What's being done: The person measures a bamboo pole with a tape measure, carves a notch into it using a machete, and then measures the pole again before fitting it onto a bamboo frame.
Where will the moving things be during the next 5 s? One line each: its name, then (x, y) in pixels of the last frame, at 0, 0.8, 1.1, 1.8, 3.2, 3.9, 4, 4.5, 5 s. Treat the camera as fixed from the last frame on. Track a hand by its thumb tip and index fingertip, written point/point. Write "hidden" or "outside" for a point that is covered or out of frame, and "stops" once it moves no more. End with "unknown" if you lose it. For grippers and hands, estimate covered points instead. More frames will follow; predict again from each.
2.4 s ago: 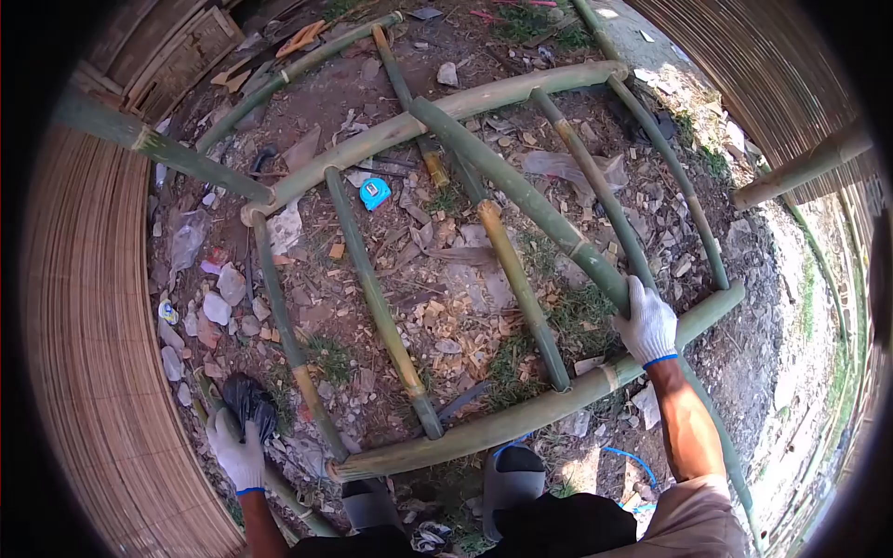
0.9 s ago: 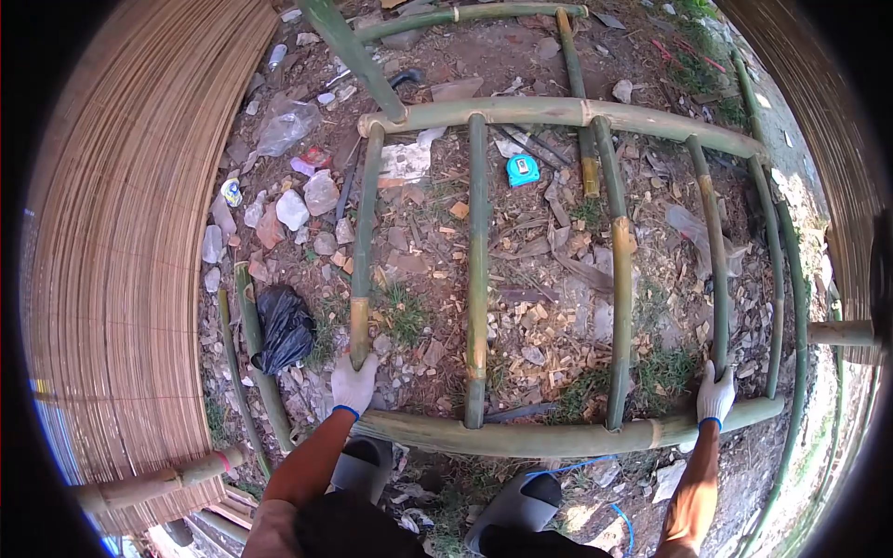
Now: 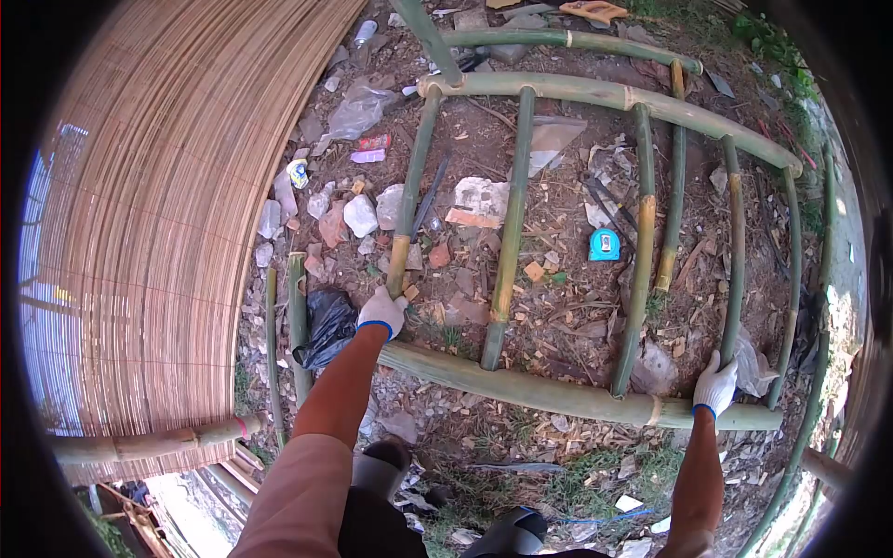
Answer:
ladder-like bamboo frame: (586, 230) (553, 229) (550, 217) (478, 180) (462, 160) (541, 182) (464, 165) (466, 164) (482, 183)
left hand: (403, 296)/(383, 296) (410, 297)/(390, 294) (407, 303)/(385, 293) (411, 322)/(398, 291) (410, 319)/(401, 291) unknown
right hand: (718, 351)/(734, 358) (490, 365)/(518, 349) (471, 371)/(501, 373) unknown

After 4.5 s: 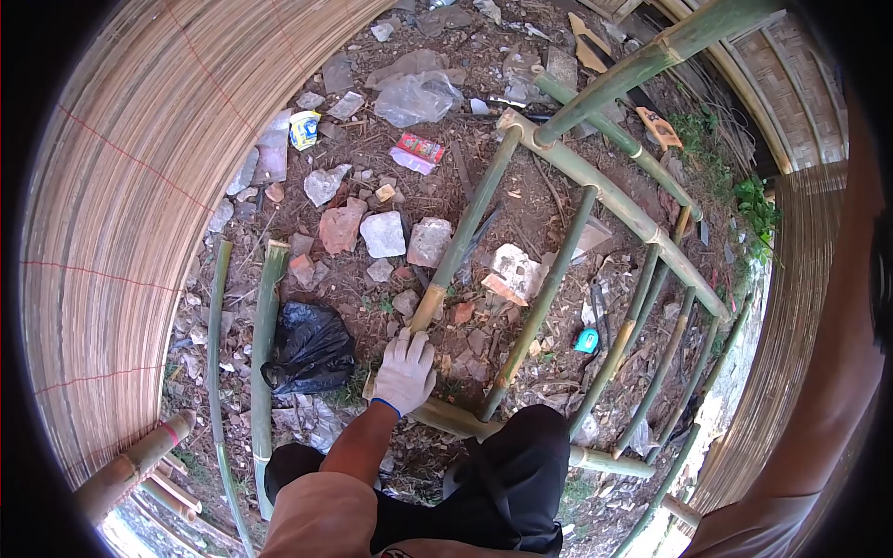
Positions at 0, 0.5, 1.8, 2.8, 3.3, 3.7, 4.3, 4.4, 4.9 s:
ladder-like bamboo frame: (583, 300) (574, 301) (575, 335) (579, 342) (579, 352) (580, 338) (571, 333) stops
left hand: (432, 374)/(429, 346) (430, 372)/(428, 345) (377, 397)/(366, 383) (382, 403)/(366, 392) (371, 395)/(361, 387) (369, 391)/(361, 380) (280, 443)/(272, 437) (269, 441)/(260, 436) (376, 419)/(378, 400)

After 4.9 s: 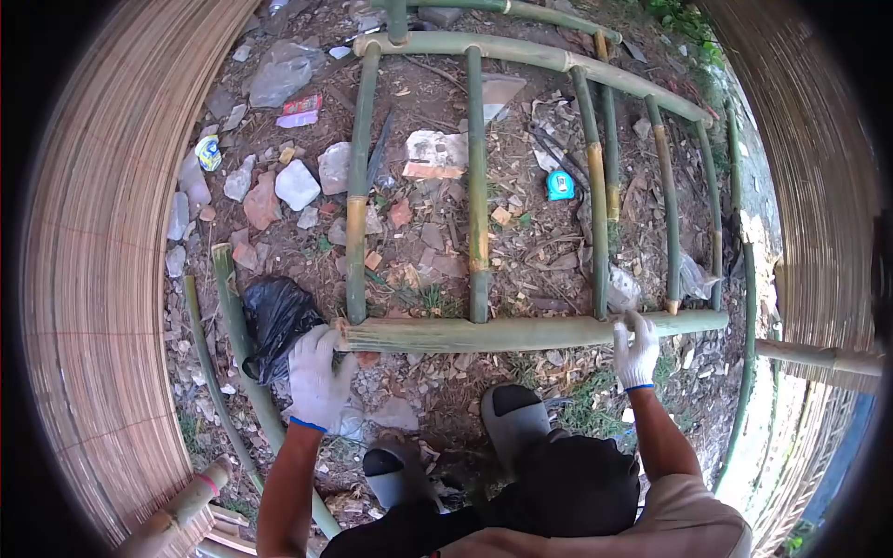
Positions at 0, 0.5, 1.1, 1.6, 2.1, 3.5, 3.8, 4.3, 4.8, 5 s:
ladder-like bamboo frame: (541, 188) (540, 177) (520, 193) (520, 193) (520, 193) (520, 193) (520, 193) (520, 193) (520, 194) (528, 200)
turquoise tape measure: (560, 186) (552, 192) (474, 319) (422, 367) (456, 327) (459, 330) (459, 329) (453, 324) (487, 318) (512, 362)
left hand: (347, 360)/(335, 333) (424, 336)/(424, 314) (427, 341)/(430, 332) (401, 364)/(396, 360) (326, 340)/(326, 340) (374, 344)/(334, 323) (376, 344)/(335, 323) (374, 345)/(316, 315) (377, 344)/(316, 295) (378, 342)/(319, 286)
right hand: (617, 326)/(629, 313) (561, 202)/(552, 168) (454, 341)/(456, 305) (407, 380)/(393, 349) (437, 339)/(443, 329) (442, 334)/(453, 335) (443, 333)/(454, 335) (435, 328)/(444, 327) (475, 322)/(476, 319) (497, 358)/(509, 351)

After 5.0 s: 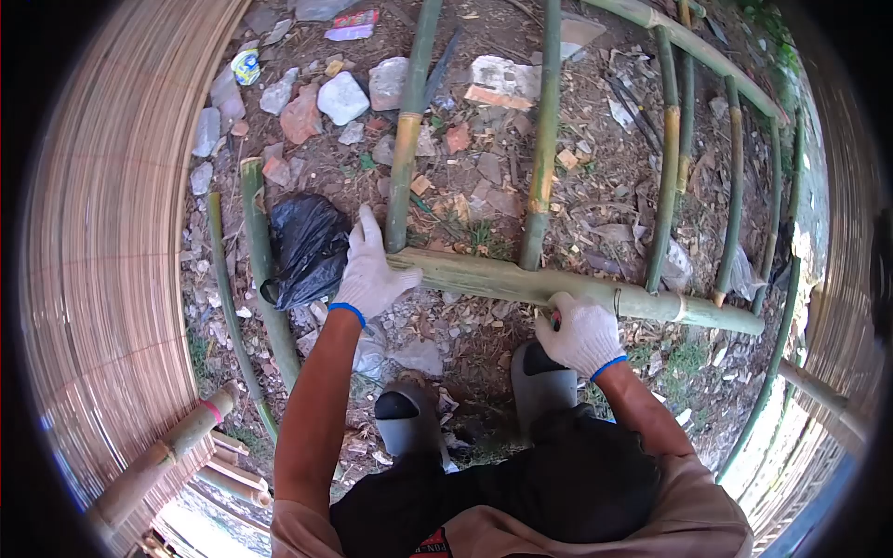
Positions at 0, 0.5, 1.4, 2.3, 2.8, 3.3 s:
ladder-like bamboo frame: (607, 146) (639, 179) (620, 175) (612, 116) (616, 103) (613, 92)
turquoise tape measure: (554, 319) (595, 357) (617, 334) stops
left hand: (414, 276)/(356, 207) (406, 269)/(386, 211) (417, 272)/(383, 210) (420, 279)/(379, 213) (421, 282)/(381, 215) (420, 297)/(379, 231)
right hand: (544, 314)/(557, 308) (602, 358)/(624, 349) (590, 439)/(599, 446) (573, 309)/(602, 290) (620, 192)/(647, 196) outside

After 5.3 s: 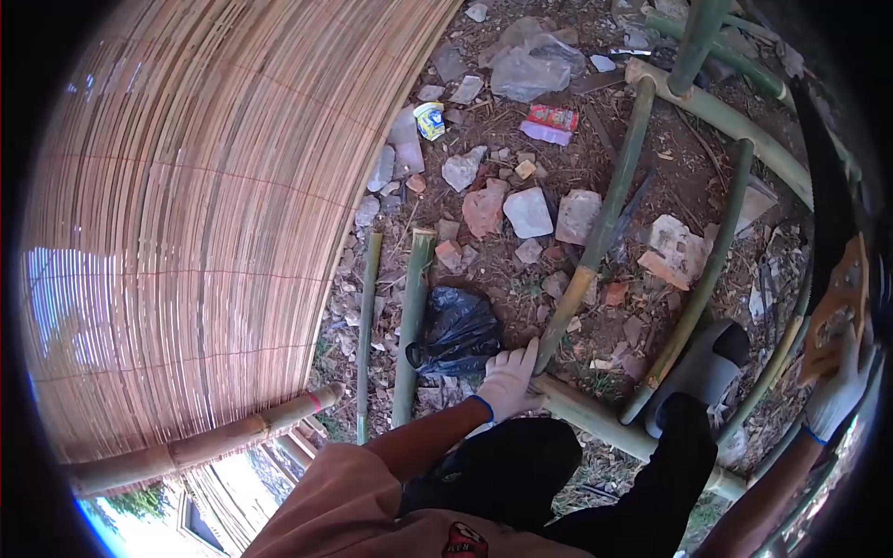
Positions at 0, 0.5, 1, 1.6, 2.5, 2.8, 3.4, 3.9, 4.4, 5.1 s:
ladder-like bamboo frame: (739, 307) (722, 374) (732, 368) (731, 396) (709, 411) (693, 416) (680, 428) (649, 444) (668, 439) (665, 433)
hand saw with wooden handle: (834, 244) outside outside (587, 515) (540, 501) (531, 499) (528, 497) (519, 494) (526, 498) (535, 487)
left hand: (539, 400)/(532, 338) (546, 399)/(536, 333) (548, 400)/(540, 337) (563, 428)/(550, 361) (565, 419)/(553, 357) (562, 418)/(552, 359) (567, 417)/(551, 356) (568, 421)/(553, 358) (567, 429)/(554, 366) (564, 403)/(562, 359)

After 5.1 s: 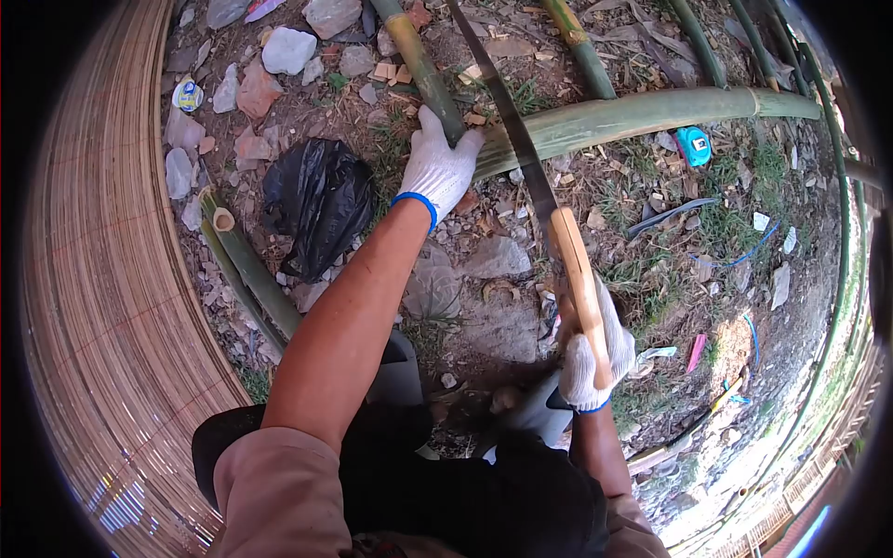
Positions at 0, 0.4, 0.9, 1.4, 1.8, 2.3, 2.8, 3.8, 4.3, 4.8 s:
ladder-like bamboo frame: (614, 49) (610, 40) (622, 44) (618, 57) (624, 64) (625, 52) (622, 50) (614, 34) (614, 40) (619, 34)
hand saw with wooden handle: (544, 202) (533, 194) (561, 287) (554, 269) (555, 278) (538, 203) (526, 151) (555, 252) (552, 238) (529, 178)
left hand: (478, 134)/(432, 111) (476, 136)/(428, 110) (476, 180)/(473, 121) (472, 180)/(475, 125) (475, 178)/(475, 124) (475, 178)/(474, 123) (469, 180)/(472, 127) (467, 168)/(473, 117) (471, 178)/(474, 127) (470, 178)/(475, 125)
right hand: (569, 334)/(591, 280) (556, 327)/(582, 270) (576, 401)/(589, 363) (566, 404)/(589, 351) (567, 407)/(588, 355) (555, 332)/(583, 279) (553, 269)/(574, 221) (568, 362)/(587, 325) (574, 368)/(590, 318) (541, 303)/(572, 250)

